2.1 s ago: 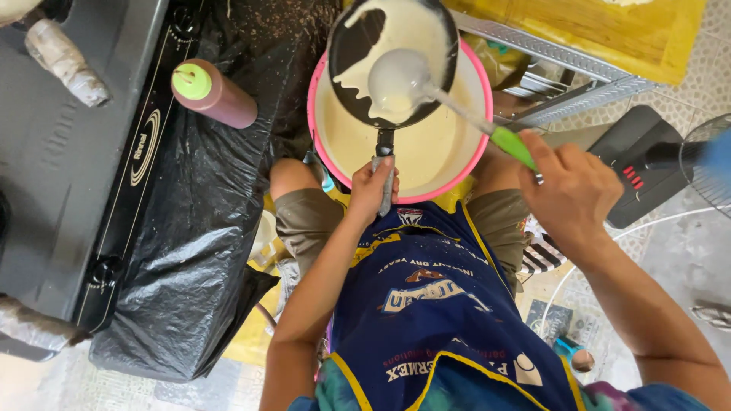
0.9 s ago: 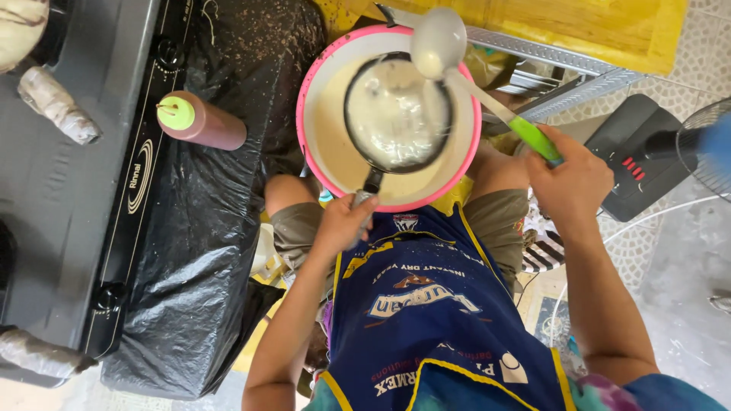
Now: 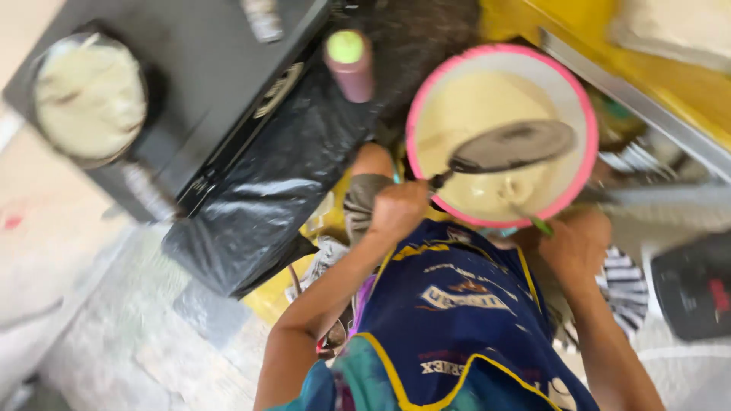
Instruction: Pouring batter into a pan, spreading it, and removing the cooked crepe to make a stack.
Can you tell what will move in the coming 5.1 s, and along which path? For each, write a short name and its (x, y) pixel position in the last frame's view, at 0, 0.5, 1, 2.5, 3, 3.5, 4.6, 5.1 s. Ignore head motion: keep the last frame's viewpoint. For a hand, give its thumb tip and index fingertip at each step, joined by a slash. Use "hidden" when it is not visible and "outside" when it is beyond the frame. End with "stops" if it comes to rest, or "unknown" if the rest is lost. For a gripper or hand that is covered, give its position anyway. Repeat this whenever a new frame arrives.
small black frying pan with wrapped handle: (508, 147) (478, 119) (387, 74) hidden hidden (164, 200) stops
small black frying pan with wrapped handle: (91, 100) (91, 100) (88, 104) outside outside hidden (418, 135) (485, 148)
ladle with green handle: (525, 211) (536, 225) stops
chocolate sauce squeeze bottle with green cap: (351, 65) (351, 65) (351, 65) (351, 65) (351, 65) (351, 65) (507, 148) (583, 168)
left hand: (417, 189)/(418, 196) (444, 194)/(429, 205) (333, 187)/(343, 192) unknown
right hand: (552, 235)/(546, 229) (489, 218)/(505, 193) (104, 174)/(124, 184) outside outside unknown

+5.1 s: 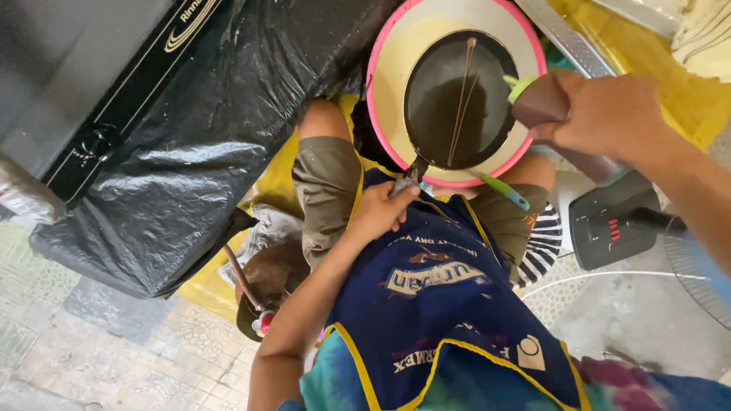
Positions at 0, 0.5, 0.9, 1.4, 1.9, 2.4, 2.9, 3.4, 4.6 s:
small black frying pan with wrapped handle: (461, 100) (260, 51) (205, 67) (437, 69) (451, 73) (445, 77) (456, 58) (452, 37) (514, 101)
ladle with green handle: (498, 187) (498, 187) (498, 187) (498, 187) (498, 187) (527, 130) (546, 120) (557, 59) (558, 103)
chocolate sauce squeeze bottle with green cap: (565, 123) outside outside stops
left hand: (417, 191)/(403, 208) (297, 203)/(303, 221) (279, 219)/(285, 245) (391, 196)/(386, 216) (404, 168)/(386, 188) (385, 154)/(356, 154) (398, 126)/(372, 138) (401, 108)/(395, 132) (450, 153)/(431, 167)
right hand: (525, 149)/(549, 92) outside (334, 15)/outside (579, 191)/(580, 198) (549, 178)/(554, 174) (560, 157)/(556, 158) (611, 171)/(608, 139) (607, 144)/(614, 103) (578, 175)/(590, 150)

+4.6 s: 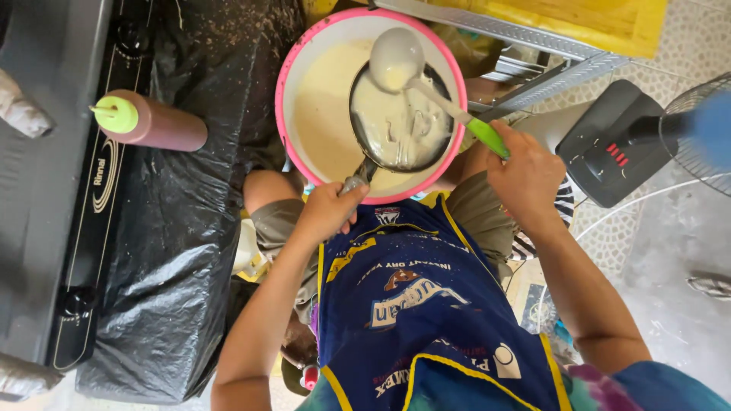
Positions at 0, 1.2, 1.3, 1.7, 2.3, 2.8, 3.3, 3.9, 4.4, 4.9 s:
small black frying pan with wrapped handle: (401, 116) (380, 112) (375, 115) (344, 125) (330, 128) (312, 122) (74, 8) outside outside outside
small black frying pan with wrapped handle: (21, 105) (21, 105) (21, 105) (21, 105) (21, 105) (21, 105) outside outside outside outside
ladle with green handle: (440, 100) (442, 141) (439, 148) (432, 154) (434, 170) hidden hidden (455, 168) stops
left hand: (364, 188)/(358, 205) (316, 194)/(291, 182) (315, 196)/(294, 184) (299, 191)/(294, 187) (318, 197)/(301, 205) (332, 202)/(330, 211) (168, 150)/(204, 165) outside/(31, 71) unknown
right hand: (497, 153)/(497, 125) (481, 175)/(480, 159) (478, 177)/(472, 165) (469, 173)/(454, 157) (436, 181)/(442, 163) (81, 170)/(95, 128) outside (411, 25)/(362, 25) outside outside

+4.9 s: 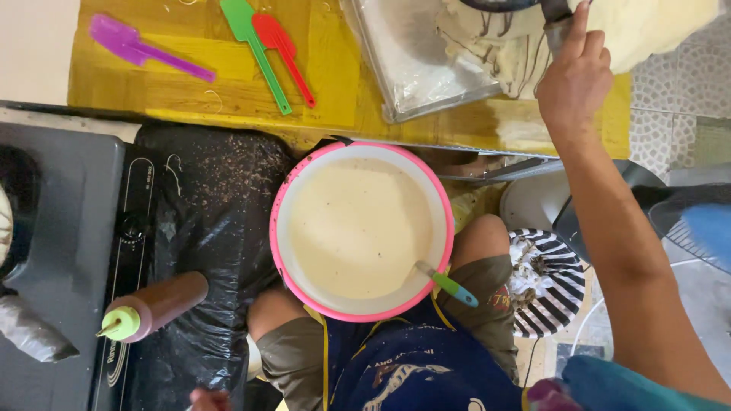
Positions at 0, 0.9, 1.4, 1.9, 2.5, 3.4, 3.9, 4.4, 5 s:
small black frying pan with wrapped handle: (514, 6) outside (286, 308) (379, 293) (98, 396) (310, 268) (317, 251) (292, 259) (319, 230)
ladle with green handle: (447, 284) (447, 284) (447, 284) (447, 284) (447, 284) (420, 265) (427, 261) (367, 260) (374, 297)
chocolate sauce squeeze bottle with green cap: (157, 306) (130, 310) (383, 306) (455, 312) (258, 281) (155, 321) stops
right hand: (563, 67)/(585, 10) (140, 352)/(130, 277) (340, 332)/(354, 268) (427, 341)/(455, 299) (249, 306)/(250, 253) (456, 261)/(456, 258) (509, 272)/(494, 242) (460, 277)/(440, 259) (475, 320)/(453, 302)

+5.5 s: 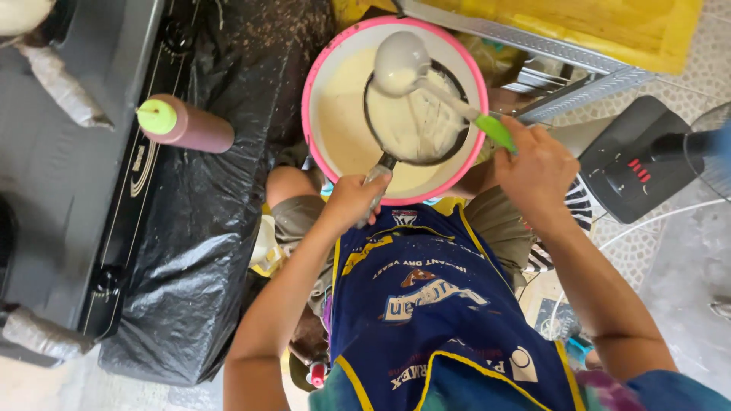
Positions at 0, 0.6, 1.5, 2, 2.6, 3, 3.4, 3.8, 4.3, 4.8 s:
small black frying pan with wrapped handle: (37, 331) (37, 331) (37, 331) (37, 331) outside (33, 315) (33, 315) (33, 315) outside outside
small black frying pan with wrapped handle: (416, 111) (424, 107) (373, 119) (337, 121) (260, 149) (222, 199) (337, 153) (421, 127) (405, 128) (381, 99)
ladle with green handle: (443, 96) (475, 76) (454, 167) hidden hidden hidden (479, 179) stops
left hand: (388, 175)/(376, 198) (388, 191)/(384, 206) (342, 188)/(323, 186) (366, 195)/(360, 196) (290, 225)/(290, 214) (282, 264)/(290, 237) (355, 248)/(330, 219) (70, 304)/outside outside (36, 352)/(90, 321)
right hand: (506, 147)/(509, 115) (539, 147)/(542, 110) (482, 179)/(477, 170) (365, 197)/(359, 183) (39, 333)/(68, 313) (255, 303)/(289, 304) (377, 237)/(362, 225) (448, 201)/(439, 191) (445, 211)/(436, 200) (460, 206)/(438, 195)

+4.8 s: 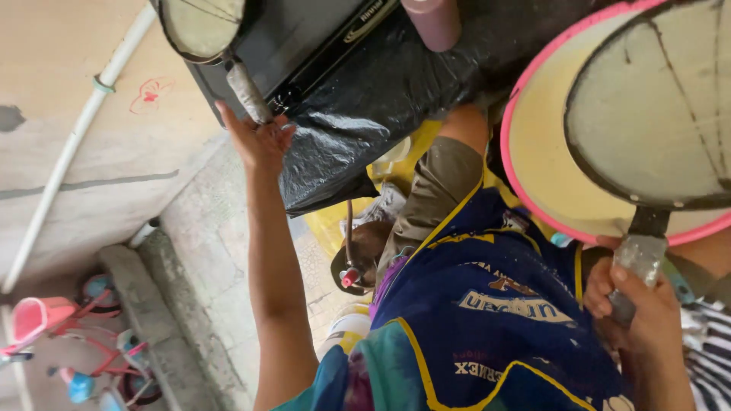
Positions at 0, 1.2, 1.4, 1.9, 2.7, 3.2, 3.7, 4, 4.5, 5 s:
small black frying pan with wrapped handle: (203, 25) (183, 25) (184, 10) (182, 16) (163, 28) (40, 76) outside outside outside outside
small black frying pan with wrapped handle: (657, 108) (511, 17) outside outside outside outside outside hidden hidden hidden
left hand: (225, 111)/(258, 115) (246, 97)/(270, 102) (256, 82)/(273, 88) (253, 74)/(271, 91) (232, 89)/(250, 103) (188, 174)/(217, 178) (492, 197)/(497, 191) (675, 217)/(630, 223) (666, 211)/(630, 213) (682, 194)/(661, 171)
right hand: (612, 271)/(598, 242) (557, 220)/(532, 169) (556, 209)/(533, 155) (438, 110)/(411, 76) (338, 68)/(324, 62) (245, 54)/(254, 67) (487, 173)/(487, 117) outside outside outside

